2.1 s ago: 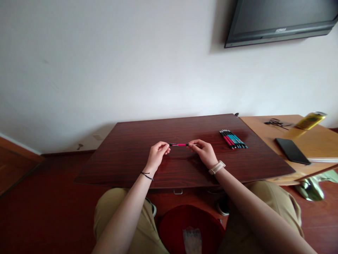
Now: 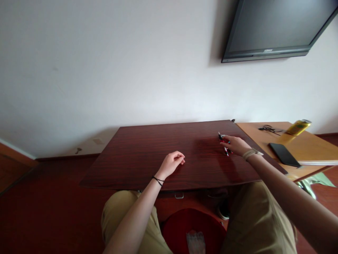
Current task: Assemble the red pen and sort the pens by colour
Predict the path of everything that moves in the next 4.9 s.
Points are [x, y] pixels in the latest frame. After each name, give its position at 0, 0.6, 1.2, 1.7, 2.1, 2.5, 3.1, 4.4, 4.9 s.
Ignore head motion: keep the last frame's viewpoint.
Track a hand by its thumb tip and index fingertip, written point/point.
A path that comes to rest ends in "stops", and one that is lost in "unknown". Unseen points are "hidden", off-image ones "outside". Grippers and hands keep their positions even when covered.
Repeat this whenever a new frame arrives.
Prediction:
red pen: [223, 144] [218, 142] [222, 142] [222, 142] [222, 142] [222, 142] [221, 142] [147, 137] [134, 137]
left hand: [184, 158]/[185, 159] [183, 158]/[184, 160] [183, 158]/[184, 160] [180, 159]/[182, 160] [182, 158]/[182, 160] [182, 159]/[183, 160] [182, 160]/[184, 162] [149, 141]/[147, 143] [135, 139]/[131, 140]
right hand: [221, 143]/[221, 141] [219, 143]/[220, 143] [218, 142]/[216, 139] [183, 161]/[179, 158] [185, 160]/[180, 157] [189, 156]/[185, 151] [219, 145]/[224, 145] [205, 146]/[205, 144] [222, 144]/[224, 143]

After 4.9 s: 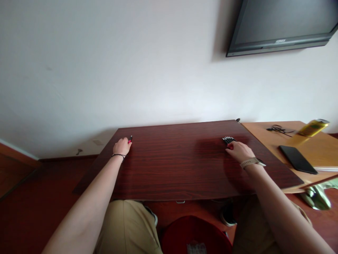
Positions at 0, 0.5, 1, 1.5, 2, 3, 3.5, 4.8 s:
red pen: [229, 146] [225, 147] [194, 157] [162, 144] [133, 142] [132, 143] stops
red pen: [231, 145] [231, 145] [231, 145] [231, 145] [231, 145] [231, 145] [231, 145] [220, 146]
left hand: [132, 143]/[128, 143] [159, 147]/[159, 148] [191, 167]/[191, 165] [161, 151]/[163, 149] [132, 143]/[132, 143] [132, 144]/[130, 145] [131, 145]/[129, 145] unknown
right hand: [227, 149]/[229, 147] [225, 151]/[227, 154] [190, 161]/[192, 164] [189, 163]/[189, 163] [188, 164]/[187, 162] [189, 165]/[187, 162] [212, 149]/[210, 145] [220, 147]/[221, 149]

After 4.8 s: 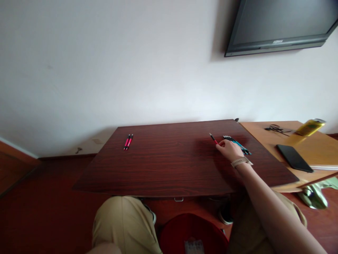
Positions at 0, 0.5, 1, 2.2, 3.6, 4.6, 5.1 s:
red pen: [216, 143] [211, 141] [199, 143] [134, 140] stops
teal pen: [233, 145] [233, 145] [233, 145] [233, 145] [234, 144] [184, 152] [136, 138]
right hand: [217, 145]/[219, 147] [213, 144]/[215, 146] [199, 146]/[200, 149] [201, 146]/[199, 144] [235, 147]/[238, 148] [185, 161]/[187, 161] [202, 153]/[201, 152]

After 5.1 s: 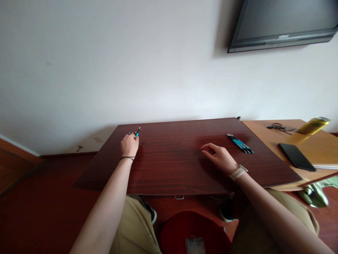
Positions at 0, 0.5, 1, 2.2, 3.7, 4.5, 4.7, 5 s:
teal pen: [238, 144] [235, 143] [234, 143] [138, 136] [136, 140] stops
teal pen: [240, 144] [240, 144] [240, 144] hidden [171, 141] [139, 137] stops
teal pen: [243, 144] [243, 144] [243, 144] [243, 144] [243, 144] [243, 144] [243, 143] [219, 142]
left hand: [138, 137]/[136, 139] [137, 137]/[135, 138] [140, 134]/[141, 135] [139, 138]/[136, 139] [174, 142]/[173, 147] [139, 137]/[136, 136] [142, 134]/[140, 135] [166, 142]/[166, 145]
right hand: [204, 152]/[202, 150] [229, 142]/[228, 138] [233, 146]/[236, 146] [220, 142]/[220, 140] [196, 154]/[195, 153] [244, 143]/[247, 139] [244, 147]/[246, 145] [222, 146]/[223, 146]

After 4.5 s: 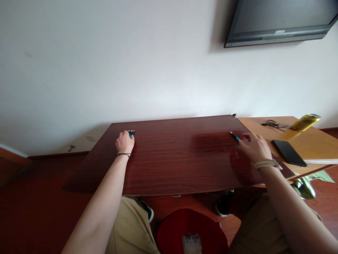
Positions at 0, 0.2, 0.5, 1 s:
teal pen: [239, 140] [240, 141] [216, 140] [167, 144]
left hand: [133, 136]/[130, 135] [135, 133]/[134, 134] [161, 141]/[161, 144] [169, 143]/[168, 150]
right hand: [240, 141]/[242, 136] [240, 144]/[242, 142] [218, 144]/[219, 143] [183, 159]/[182, 152]

